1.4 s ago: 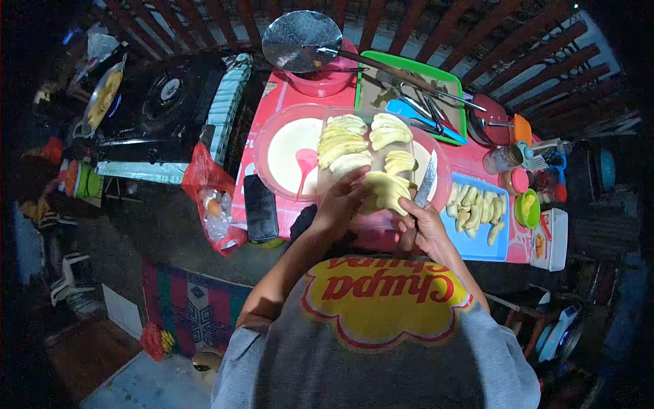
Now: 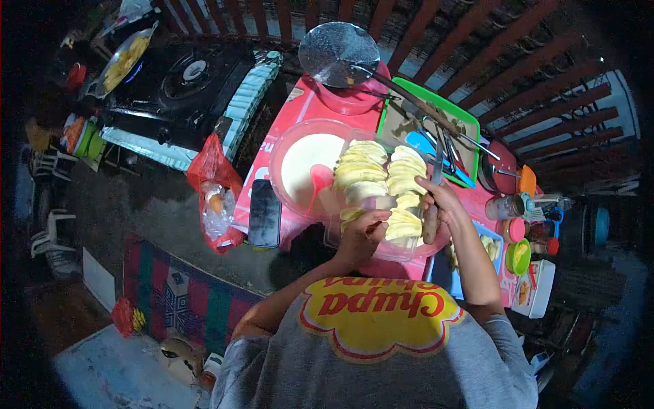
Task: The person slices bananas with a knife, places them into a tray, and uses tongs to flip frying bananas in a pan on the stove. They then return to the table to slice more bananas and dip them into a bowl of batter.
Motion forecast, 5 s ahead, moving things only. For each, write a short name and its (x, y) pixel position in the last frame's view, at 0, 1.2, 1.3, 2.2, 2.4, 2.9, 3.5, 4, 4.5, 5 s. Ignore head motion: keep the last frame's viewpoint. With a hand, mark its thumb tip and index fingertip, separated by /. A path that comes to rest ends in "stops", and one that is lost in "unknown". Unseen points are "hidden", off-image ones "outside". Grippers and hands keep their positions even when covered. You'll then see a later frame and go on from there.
knife with wooden handle: (434, 189) (512, 263) (508, 277) (477, 265) (487, 251) (382, 218) (389, 211) (379, 212) (372, 212) (369, 216)
peeled banana: hidden hidden hidden hidden (465, 258) (360, 211) (354, 194) (362, 188) (358, 190) (354, 198)
left hand: (384, 226)/(387, 215) (378, 210)/(381, 198) (379, 209)/(381, 199) (393, 253)/(397, 247) (392, 248)/(399, 247) (362, 188)/(377, 195) (345, 175)/(354, 165) (346, 155)/(365, 164) (338, 163)/(352, 161) (336, 170)/(348, 170)
right hand: (420, 179)/(426, 180) (501, 266)/(501, 267) (495, 282)/(496, 285) (467, 255)/(468, 264) (468, 251)/(471, 248) (385, 228)/(378, 200) (381, 224)/(381, 213) (381, 227)/(388, 220) (380, 232)/(382, 222) (376, 234)/(376, 224)

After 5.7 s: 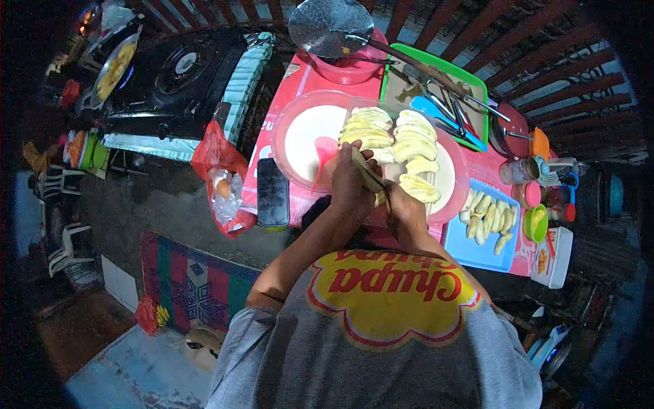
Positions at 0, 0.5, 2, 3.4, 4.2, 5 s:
peeled banana: (366, 171) (371, 170) (381, 179) (370, 170) stops
left hand: (345, 144)/(359, 142) (350, 142)/(364, 143) (362, 152)/(376, 150) (343, 140)/(358, 137) (349, 144)/(361, 143) (349, 142)/(363, 142)
right hand: (390, 201)/(389, 188) (394, 195)/(391, 187) (395, 199)/(395, 183) (395, 216)/(397, 197) (391, 205)/(393, 194) (389, 198)/(395, 193)

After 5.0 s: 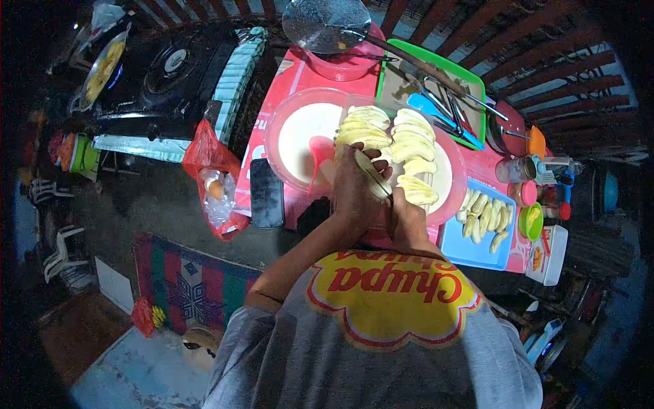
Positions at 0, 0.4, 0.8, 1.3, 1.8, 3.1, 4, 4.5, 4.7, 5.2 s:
knife with wooden handle: (388, 200) (387, 198) (389, 198) (390, 198) (392, 198) (385, 204) (381, 205) (380, 206) (387, 204) (405, 198)
peeled banana: (372, 175) (373, 173) (377, 178) (378, 180) (357, 166) (369, 179) stops
left hand: (348, 145)/(361, 144) (348, 145)/(362, 145) (355, 151)/(367, 148) (356, 152)/(370, 151) (328, 141)/(347, 139) (338, 152)/(354, 149) (335, 152)/(350, 150) (341, 153)/(354, 152) (342, 156)/(355, 154) (363, 161)/(361, 153)
right hand: (387, 201)/(393, 196) (385, 201)/(391, 194) (388, 197)/(389, 185) (389, 194)/(387, 180) (398, 212)/(400, 201) (383, 208)/(389, 202) (378, 207)/(386, 200) (382, 201)/(385, 192) (383, 198)/(383, 188) (375, 195)/(377, 187)

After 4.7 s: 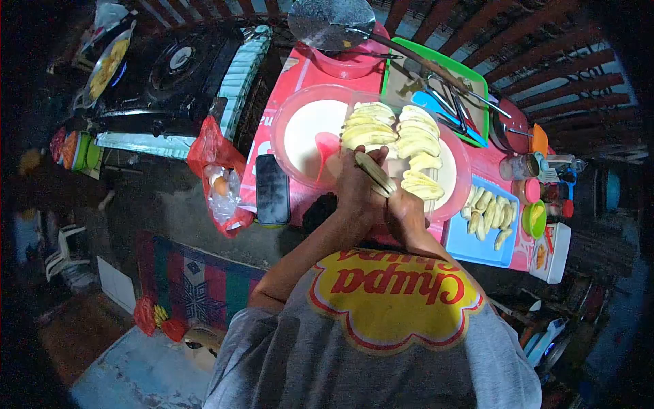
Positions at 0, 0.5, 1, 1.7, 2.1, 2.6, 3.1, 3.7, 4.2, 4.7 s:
knife with wooden handle: (394, 198) (411, 192) (430, 186) (445, 210) (441, 209) (444, 212) (444, 212) (464, 200) (443, 183) (456, 207)
peeled banana: (375, 174) (374, 175) (385, 177) (403, 200) (405, 187) (407, 193) (411, 197) (428, 185) (410, 187) (409, 183)
left hand: (349, 150)/(362, 148) (370, 155)/(367, 147) (391, 186)/(387, 162) (411, 207)/(411, 190) (409, 189)/(403, 171) (407, 184)/(403, 171) (412, 192)/(410, 173) (392, 198)/(398, 178) (389, 203)/(395, 179) (406, 208)/(410, 183)
right hand: (390, 193)/(390, 183) (381, 190)/(383, 182) (417, 186)/(412, 154) (422, 211)/(420, 199) (424, 206)/(421, 195) (429, 208)/(424, 200) (431, 206)/(429, 198) (451, 188)/(452, 186) (422, 178)/(427, 179) (424, 183)/(427, 169)

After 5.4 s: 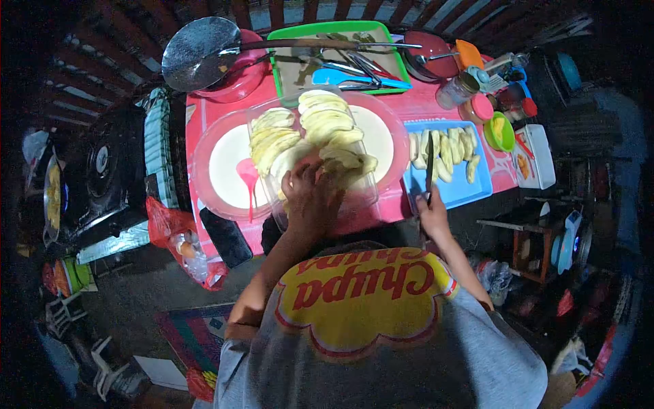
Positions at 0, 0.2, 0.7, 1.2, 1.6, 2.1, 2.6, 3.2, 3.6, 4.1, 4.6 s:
knife with wooden handle: (428, 187) (433, 180) (432, 171) stops
black cloth: (273, 234) (273, 234) (280, 241) (306, 274) (322, 258) (328, 252) (302, 256) (294, 252) (287, 254) (285, 244) (290, 218)
left hand: (338, 191)/(332, 168) (325, 186)/(314, 162) (230, 301)/(201, 287) (271, 281)/(277, 257) (295, 264)/(301, 251) (280, 279)/(282, 255) (287, 271)/(308, 255) (272, 265)/(269, 253) (263, 257)/(269, 247) (274, 248)/(279, 244) (300, 235)/(273, 224)
right hand: (418, 197)/(425, 183) (433, 182)/(439, 163) (318, 260)/(296, 263) (306, 268)/(294, 271) (322, 257)/(311, 251) (337, 235)/(328, 226) (333, 275)/(318, 269) (289, 257)/(284, 246) (275, 264)/(270, 253) (282, 264)/(270, 247) (335, 205)/(333, 193)

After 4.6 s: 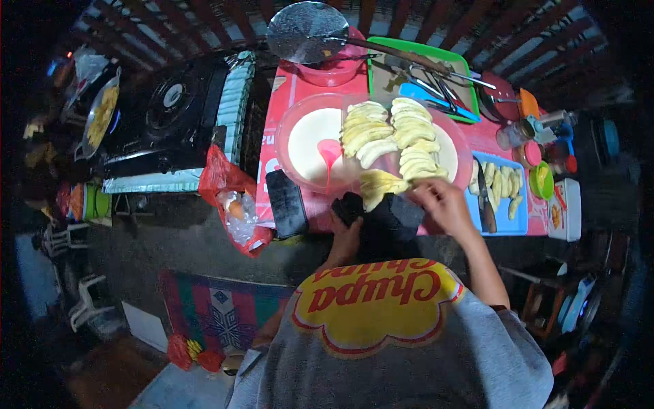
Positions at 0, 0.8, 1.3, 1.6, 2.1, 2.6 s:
black cloth: (348, 208) (340, 223) (340, 223) (340, 223) hidden hidden
black metal tongs: (439, 84) (445, 87) (512, 119) (555, 219) (540, 277) (565, 228)
left hand: (357, 225)/(333, 208) (354, 234)/(326, 217) (321, 213)/(300, 206) (375, 154)/(359, 141) (533, 217)/(531, 201) (542, 218)/(536, 203)
right hand: (420, 193)/(418, 184) (448, 98)/(452, 96) (512, 124)/(516, 125) (543, 224)/(543, 221) (534, 286)/(534, 270) (559, 245)/(546, 242)

